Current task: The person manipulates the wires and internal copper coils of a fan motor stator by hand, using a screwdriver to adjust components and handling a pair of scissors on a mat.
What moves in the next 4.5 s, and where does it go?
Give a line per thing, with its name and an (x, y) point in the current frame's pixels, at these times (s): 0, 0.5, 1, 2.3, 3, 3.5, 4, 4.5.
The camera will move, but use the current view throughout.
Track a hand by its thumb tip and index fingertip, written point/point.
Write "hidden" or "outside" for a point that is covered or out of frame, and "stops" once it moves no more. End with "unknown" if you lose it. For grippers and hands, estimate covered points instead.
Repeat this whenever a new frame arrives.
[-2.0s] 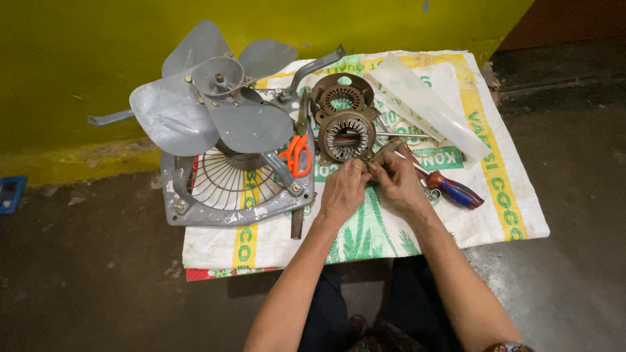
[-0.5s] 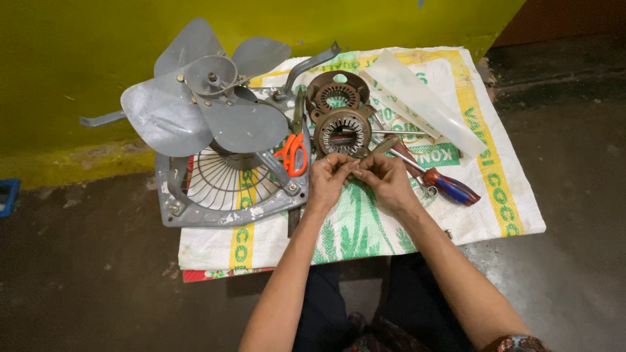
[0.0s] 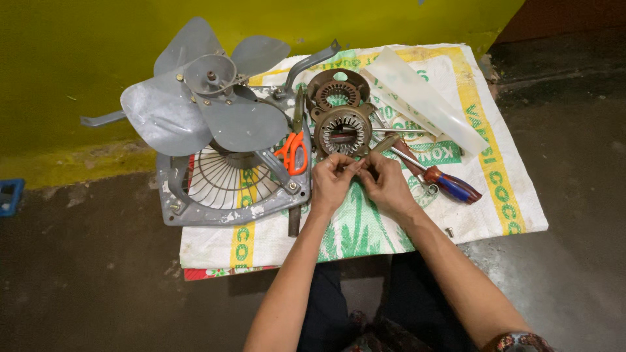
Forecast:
small knife with olive-brown handle: (379, 149) (380, 149) (381, 147) (395, 132) (395, 142) stops
left hand: (360, 162)/(356, 164) (353, 163)/(349, 165) (348, 163)/(347, 165) (351, 183)/(343, 179) (351, 192)/(354, 182) (353, 195)/(355, 186) (358, 198)/(360, 177) (359, 199)/(361, 179)
right hand: (359, 172)/(366, 172) (356, 174)/(361, 175) (371, 159)/(370, 159) (375, 154)/(382, 146) (368, 162)/(383, 136) (370, 162)/(384, 136) (371, 161)/(383, 138) (370, 161)/(379, 142)

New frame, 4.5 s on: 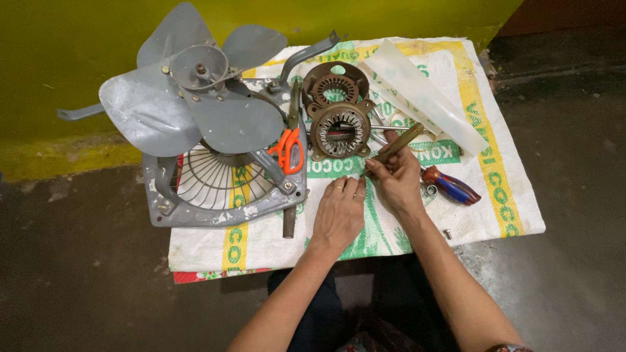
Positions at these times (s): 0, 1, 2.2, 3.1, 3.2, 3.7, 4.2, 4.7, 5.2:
small knife with olive-brown handle: (397, 145) (392, 143) (393, 144) (391, 145) (391, 145) (390, 145) (391, 145) (401, 158) (402, 173)
left hand: (358, 199)/(360, 178) (359, 193)/(358, 182) (360, 192)/(359, 185) (360, 192)/(358, 185) (360, 192)/(358, 188) (359, 195)/(359, 186) (359, 194)/(358, 186) (356, 185)/(356, 163) (358, 179)/(355, 167)
right hand: (370, 160)/(379, 140) (367, 164)/(375, 155) (366, 167)/(376, 157) (364, 165)/(373, 156) (364, 166)/(373, 156) (363, 165)/(373, 156) (363, 161)/(374, 152) (370, 161)/(378, 157) (369, 173)/(374, 170)

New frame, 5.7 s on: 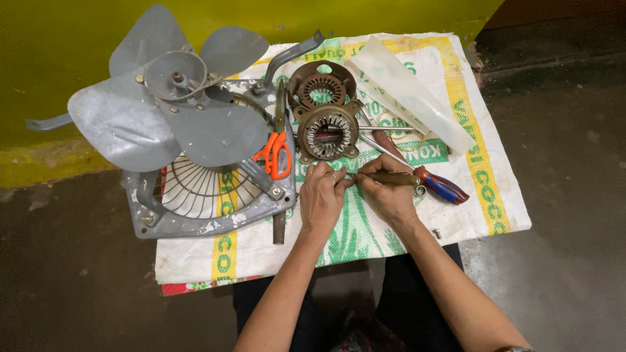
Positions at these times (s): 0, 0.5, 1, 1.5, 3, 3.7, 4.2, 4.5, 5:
small knife with olive-brown handle: (389, 178) (386, 181) (383, 188) (385, 188) (384, 185) (382, 188) (385, 189) (403, 169) (365, 149)
small white insulation strip: (348, 177) (348, 178) hidden hidden hidden hidden hidden (336, 174) (347, 175)
left hand: (349, 181)/(344, 170) (345, 181)/(346, 168) (335, 184)/(346, 169) (335, 183)/(345, 170) (338, 182)/(346, 170) (336, 184)/(345, 174) (335, 183)/(345, 170) (354, 187)/(343, 166) (344, 172)/(346, 168)
right hand: (359, 176)/(363, 176) (359, 178)/(361, 177) (359, 182)/(364, 181) (360, 182)/(367, 183) (357, 180)/(364, 181) (360, 182)/(366, 182) (361, 183)/(368, 184) (371, 168)/(381, 167) (351, 182)/(353, 173)

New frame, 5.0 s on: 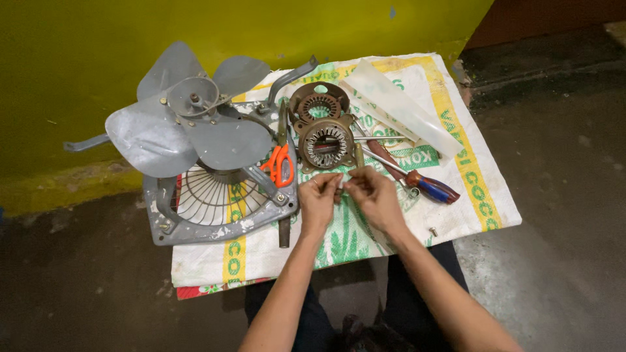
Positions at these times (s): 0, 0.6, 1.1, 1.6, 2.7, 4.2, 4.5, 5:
right hand: (347, 186)/(348, 178) (355, 185)/(348, 164) (340, 188)/(343, 171) (345, 186)/(343, 172) (343, 188)/(344, 181) stops

